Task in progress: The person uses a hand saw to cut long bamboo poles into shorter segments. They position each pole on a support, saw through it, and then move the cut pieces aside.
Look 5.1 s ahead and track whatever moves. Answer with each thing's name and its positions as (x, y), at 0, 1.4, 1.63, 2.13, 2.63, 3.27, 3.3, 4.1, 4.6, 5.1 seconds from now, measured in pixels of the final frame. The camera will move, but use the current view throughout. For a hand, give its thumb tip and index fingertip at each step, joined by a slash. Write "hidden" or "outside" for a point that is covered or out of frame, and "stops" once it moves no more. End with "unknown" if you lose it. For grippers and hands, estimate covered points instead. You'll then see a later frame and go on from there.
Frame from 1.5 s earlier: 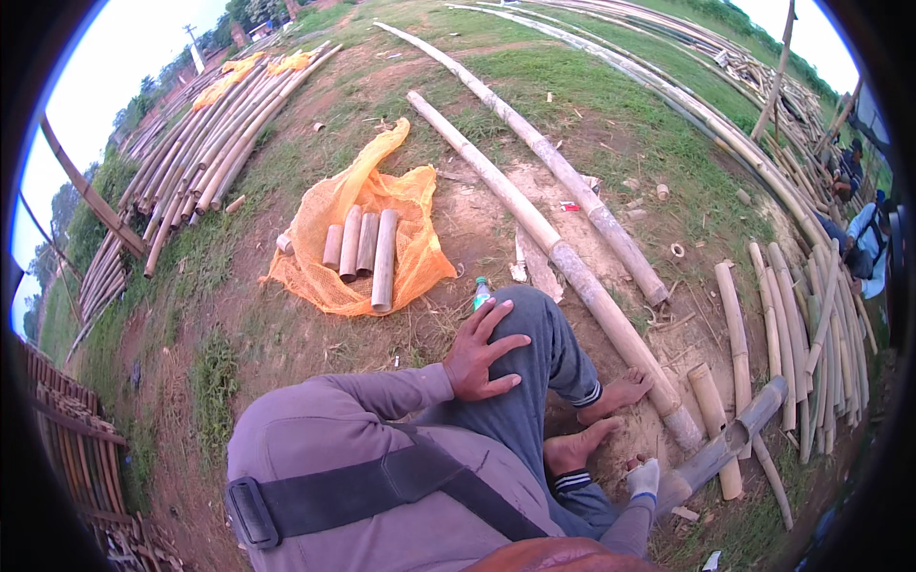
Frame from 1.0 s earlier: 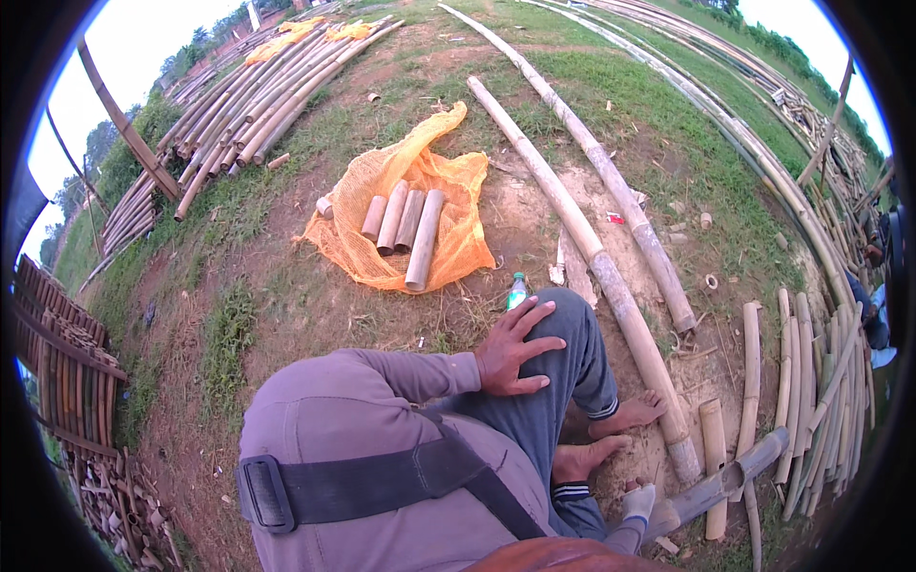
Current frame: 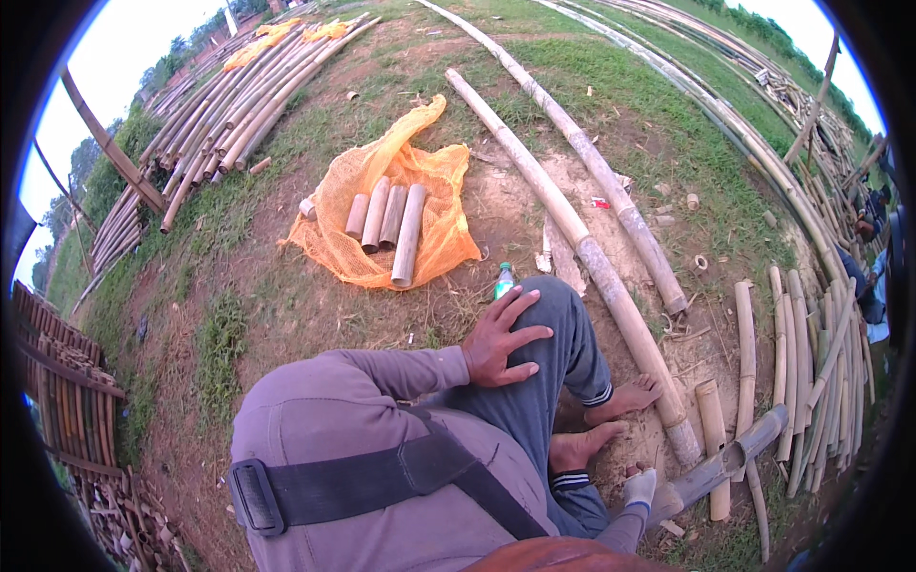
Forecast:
long pale bamboo pole: (577, 233) (577, 233) (577, 233) (577, 233) (651, 352) (735, 436) (739, 447) (710, 389) stops
left hand: (533, 368)/(548, 332) (522, 360)/(536, 323) (521, 344)/(534, 304) (593, 305)/(602, 281) (596, 325)/(631, 315) (707, 423)/(730, 408) (714, 437)/(737, 421) (629, 336)/(637, 328) (591, 404)/(603, 391) (597, 417)/(609, 399)
right hand: (627, 467)/(636, 465) (616, 461)/(625, 463) (619, 456)/(629, 455) (627, 465)/(636, 467) (627, 464)/(632, 463) (629, 459)/(626, 464) (630, 460)/(627, 463) outside outside outside

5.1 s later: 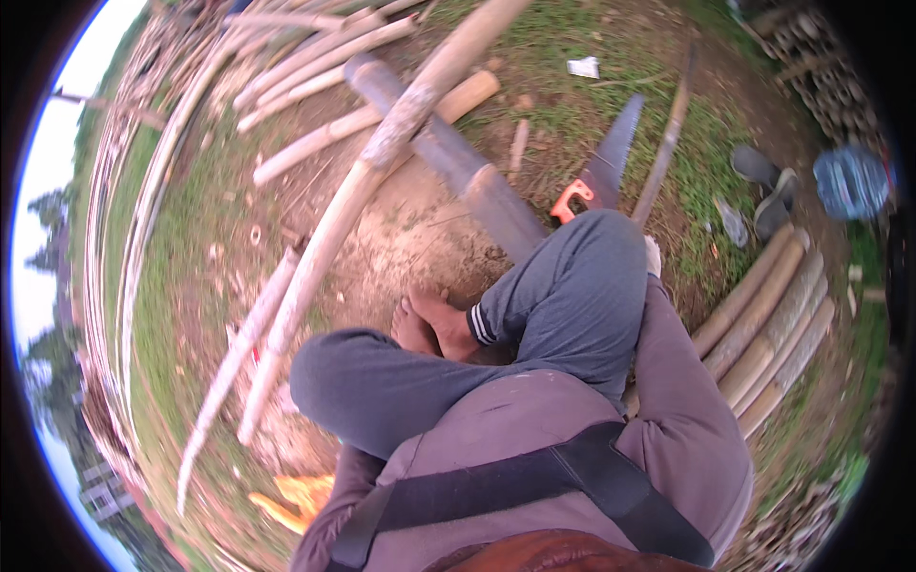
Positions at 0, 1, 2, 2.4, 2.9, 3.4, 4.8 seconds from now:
thin flat bamboo strip: (667, 146) (676, 94) (387, 66) (434, 63) (450, 58) (409, 98) (403, 106)
left hand: (430, 305)/(408, 299) (371, 333)/(371, 324) (361, 182)/(350, 170) (387, 163)/(377, 148) (397, 154)/(387, 141) (389, 146)/(379, 134) (380, 165)/(368, 162)
right hand: (630, 241)/(636, 244) (672, 134)/(665, 133) (521, 250)/(533, 231) (509, 257)/(519, 239) (509, 255)/(521, 245) (536, 209)/(547, 206) (571, 156)/(572, 160)

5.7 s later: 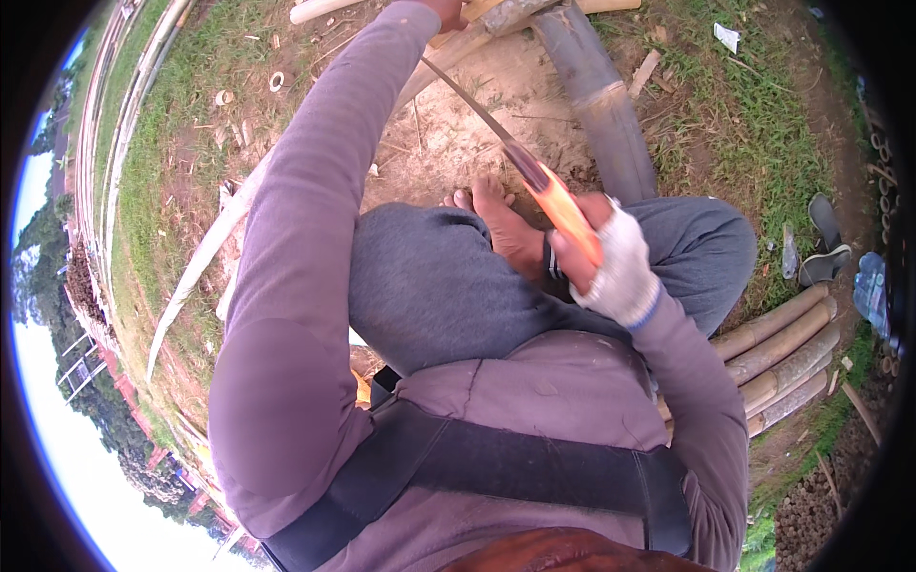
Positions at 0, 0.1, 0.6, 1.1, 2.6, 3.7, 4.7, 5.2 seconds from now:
long pale bamboo pole: (447, 54) (447, 54) (447, 54) (447, 54) (395, 90) (434, 72) (442, 63) (445, 64)
thin flat bamboo strip: (481, 7) hidden hidden hidden (731, 114) stops
hand saw with orange handle: (518, 154) (504, 145) (488, 120) (479, 114) (567, 114) (574, 72) (532, 27) (516, 11)
left hand: (458, 25)/(467, 6) (458, 26)/(467, 6) (458, 26)/(465, 4) (459, 22)/(467, 3) (394, 118)/(350, 73) (427, 109)/(394, 68) (433, 97)/(408, 70) (435, 98)/(412, 73)
right hand: (558, 241)/(568, 211) (525, 216)/(536, 187) (500, 190)/(517, 165) (499, 172)/(512, 151) (586, 209)/(604, 185) (622, 137)/(632, 103) (584, 71)/(588, 51) (565, 51)/(572, 33)

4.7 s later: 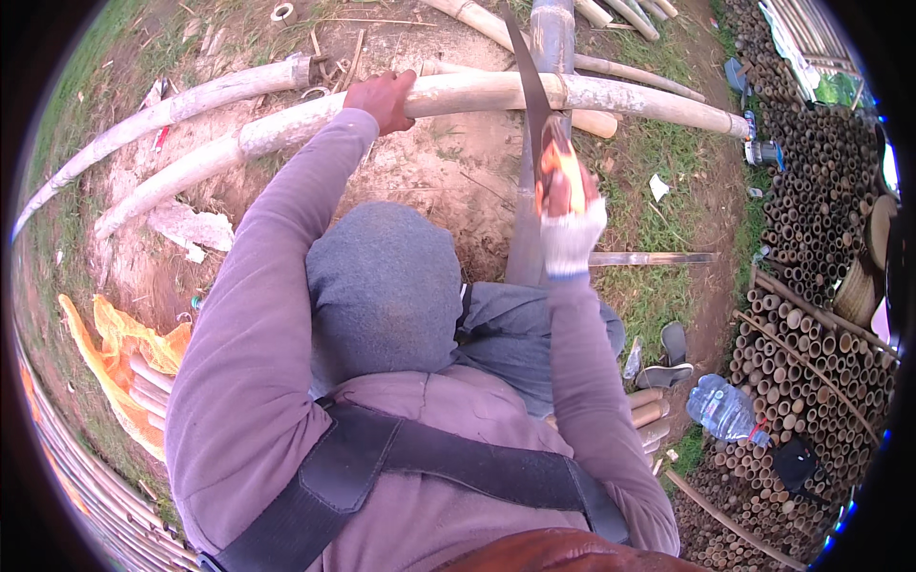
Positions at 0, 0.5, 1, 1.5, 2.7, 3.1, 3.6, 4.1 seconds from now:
hand saw with orange handle: (544, 126) (543, 107) (546, 103) (549, 146) (545, 94) (560, 207) (560, 224) (554, 205)
right hand: (561, 180)/(569, 165) (557, 158)/(567, 146) (569, 161)/(568, 149) (570, 191)/(574, 177) (564, 145)/(567, 133) (580, 260)/(582, 238) (577, 280)/(581, 255) (573, 260)/(573, 239)

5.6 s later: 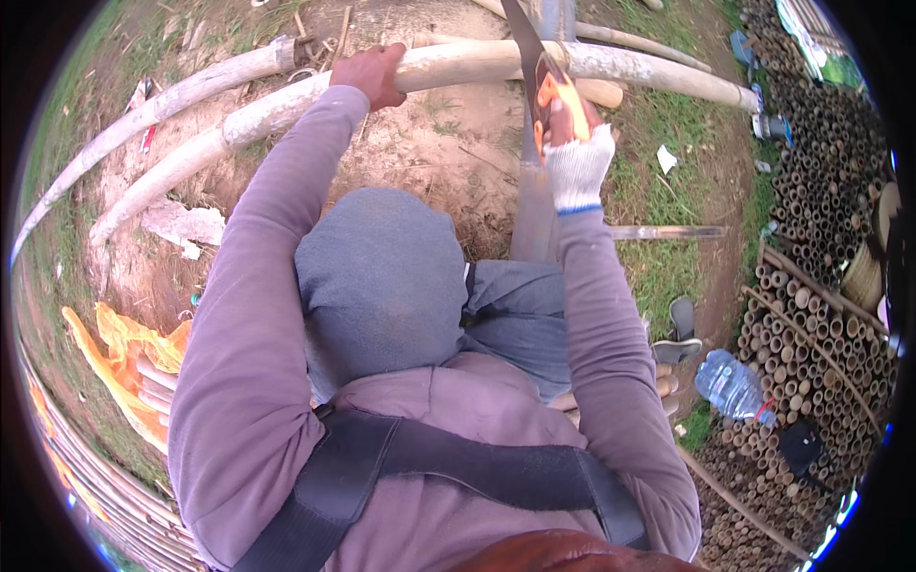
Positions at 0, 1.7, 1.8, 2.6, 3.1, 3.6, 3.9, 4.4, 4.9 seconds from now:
hand saw with orange handle: (538, 69) (538, 76) (556, 156) (552, 147) (532, 90) (537, 92) (538, 93) (574, 174) (578, 186)
right hand: (562, 117)/(567, 108) (562, 124)/(567, 115) (575, 204)/(582, 184) (587, 206)/(580, 189) (557, 127)/(561, 117) (563, 113)/(563, 108) (556, 150)/(568, 131) (607, 225)/(610, 203) (598, 232)/(606, 206)

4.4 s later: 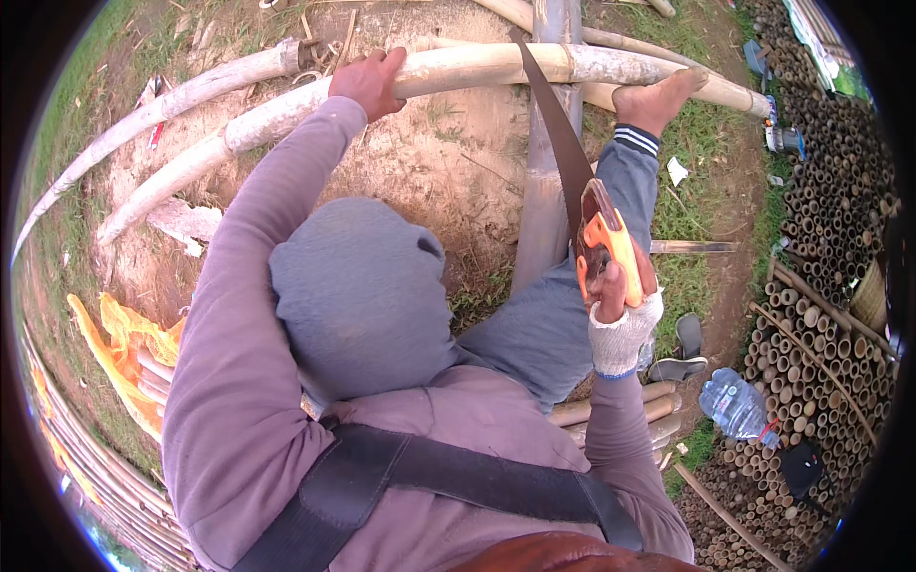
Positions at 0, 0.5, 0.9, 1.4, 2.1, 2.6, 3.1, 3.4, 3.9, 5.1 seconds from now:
hand saw with orange handle: (581, 189) (586, 201) (553, 116) (546, 97) (569, 201) (564, 198) (564, 197) (548, 90) (551, 101) (574, 200)
right hand: (613, 245)/(618, 221) (602, 252)/(613, 225) (574, 162)/(589, 150) (572, 152)/(586, 137) (592, 256)/(595, 228) (589, 247)/(591, 217) (584, 248)/(589, 222) (561, 126)/(574, 119) (569, 130)/(577, 127) (593, 249)/(603, 221)

